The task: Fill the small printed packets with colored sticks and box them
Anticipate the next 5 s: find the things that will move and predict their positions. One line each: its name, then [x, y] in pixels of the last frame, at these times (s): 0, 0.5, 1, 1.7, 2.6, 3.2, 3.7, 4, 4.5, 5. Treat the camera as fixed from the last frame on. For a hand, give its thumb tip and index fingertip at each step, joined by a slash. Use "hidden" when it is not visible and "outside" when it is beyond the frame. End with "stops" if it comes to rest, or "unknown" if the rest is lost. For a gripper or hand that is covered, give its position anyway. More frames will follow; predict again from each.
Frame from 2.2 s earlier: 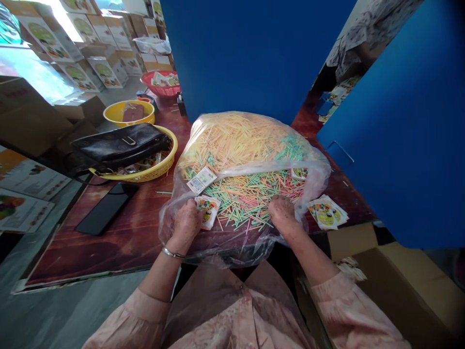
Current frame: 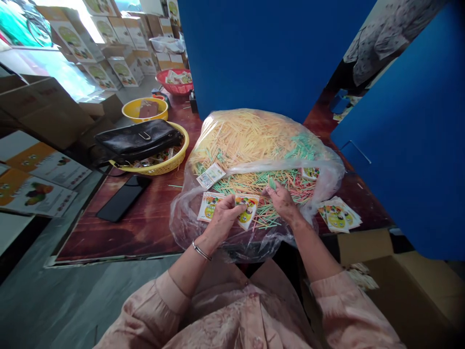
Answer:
small printed packet: [246, 210] [249, 210] [251, 213] [253, 212] [331, 212] stops
small printed packet: [211, 207] [211, 207] [211, 207] [211, 207] [211, 207] [211, 207] [215, 206] [216, 206] [216, 205] [232, 207]
bunch of colored sticks: [272, 185] [284, 179] [266, 188] [256, 199] hidden hidden hidden hidden hidden hidden
left hand: [248, 205]/[247, 203] [249, 209]/[244, 213] [252, 209]/[247, 214] [252, 208]/[249, 208] unknown
right hand: [267, 187]/[265, 191] [283, 177]/[277, 177] [263, 189]/[259, 190] [264, 193]/[255, 179] [334, 212]/[332, 207] [266, 220]/[253, 201] [263, 208]/[254, 204] [262, 208]/[261, 207] [268, 196]/[262, 193] [273, 190]/[269, 191]

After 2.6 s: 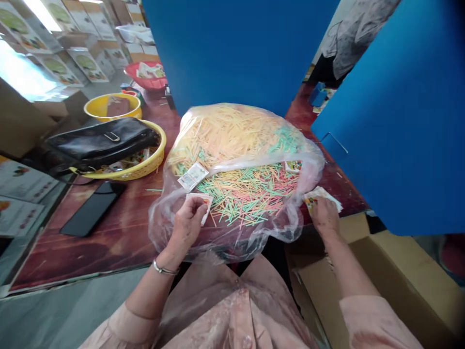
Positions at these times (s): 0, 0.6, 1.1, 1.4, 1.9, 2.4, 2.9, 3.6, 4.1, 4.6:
small printed packet: [203, 207] [203, 207] [195, 209] [196, 209] [195, 209] [210, 210] [227, 218] [231, 218] stops
bunch of colored sticks: hidden hidden hidden hidden hidden [259, 189] [258, 182] [265, 179] [255, 187] [244, 194]
right hand: [315, 202]/[314, 198] [251, 217]/[237, 199] [248, 205]/[240, 202] [247, 205]/[246, 205] [252, 193]/[246, 191] [256, 186]/[253, 188] [254, 188]/[250, 187] [262, 180]/[258, 180] [255, 186]/[252, 187] [242, 194]/[237, 190]

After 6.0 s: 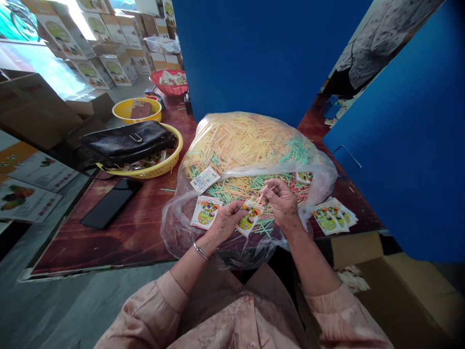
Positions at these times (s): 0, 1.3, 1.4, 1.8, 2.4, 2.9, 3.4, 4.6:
small printed packet: [248, 217] [307, 214] [327, 217] [330, 221] stops
small printed packet: [206, 212] [206, 212] [206, 212] [206, 212] [211, 212] [211, 211] [230, 211] [249, 222]
left hand: [252, 213]/[248, 214] [245, 211]/[242, 205] [223, 207]/[221, 204] [206, 212]/[198, 209] [203, 210]/[202, 207] [200, 205]/[202, 206] [224, 207]/[223, 211] [244, 217]/[244, 227]
right hand: [265, 190]/[266, 185] [311, 210]/[307, 206] [332, 208]/[332, 203] [270, 220]/[261, 206] [265, 212]/[263, 212] [267, 209]/[265, 209] [280, 196]/[276, 196] [274, 196]/[272, 194]

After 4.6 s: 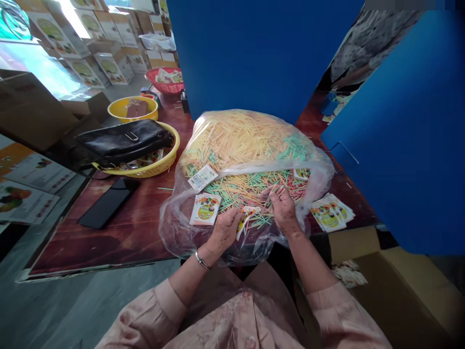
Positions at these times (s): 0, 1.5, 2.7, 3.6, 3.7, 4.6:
small printed packet: [246, 219] [248, 221] [326, 215] stops
bunch of colored sticks: [275, 193] [255, 200] hidden hidden hidden hidden
left hand: [242, 215]/[242, 224] [247, 214]/[245, 215] [201, 207]/[196, 207] [201, 206]/[200, 207] [200, 203]/[200, 206] [201, 198]/[203, 197]
right hand: [271, 192]/[269, 191] [259, 200]/[258, 186] [257, 198]/[251, 196] [254, 198]/[253, 199] [256, 196]/[254, 198] [261, 196]/[258, 192]

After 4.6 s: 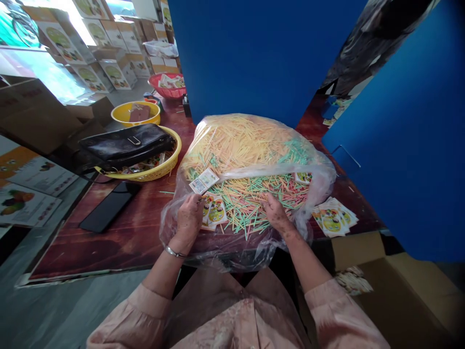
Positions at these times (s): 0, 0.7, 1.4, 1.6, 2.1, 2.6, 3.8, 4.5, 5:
small printed packet: [211, 208] [254, 228] [254, 232] [250, 228] [247, 229] [253, 236] [251, 233] [258, 216] [257, 218]
bunch of colored sticks: [266, 198] [283, 195] [268, 201] [267, 204] [264, 201] [283, 203] [268, 208] [261, 201] [266, 198]
left hand: [204, 201]/[205, 201] [254, 222]/[249, 227] [257, 225]/[252, 229] [253, 225]/[250, 231] [250, 226]/[248, 232] [252, 229]/[247, 234] [252, 227]/[248, 230] [257, 213]/[254, 213] [258, 213]/[256, 213]
right hand: [264, 200]/[260, 196] [283, 193]/[283, 192] [267, 200]/[264, 201] [267, 199]/[264, 199] [264, 201]/[258, 206] [279, 205]/[277, 203] [265, 209]/[262, 208] [273, 196]/[265, 190] [262, 200]/[256, 190]

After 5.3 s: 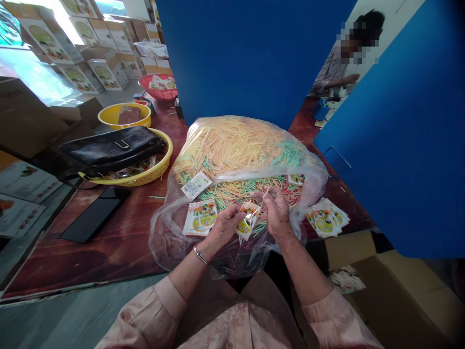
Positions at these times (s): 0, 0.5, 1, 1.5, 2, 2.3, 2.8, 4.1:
small printed packet: [247, 220] [248, 223] [298, 213] [323, 212] [321, 220] stops
left hand: [246, 214]/[247, 215] [248, 215]/[248, 217] [243, 211]/[244, 205] [208, 212]/[211, 209] [237, 264]/[243, 255] [232, 247]/[231, 253] [230, 249]/[231, 252] [190, 216]/[193, 212]
right hand: [265, 195]/[267, 186] [256, 203]/[251, 200] [301, 209]/[298, 204] [317, 215]/[322, 207] [251, 226]/[247, 225] [263, 248]/[256, 230] [271, 229]/[267, 230] [250, 212]/[245, 208]

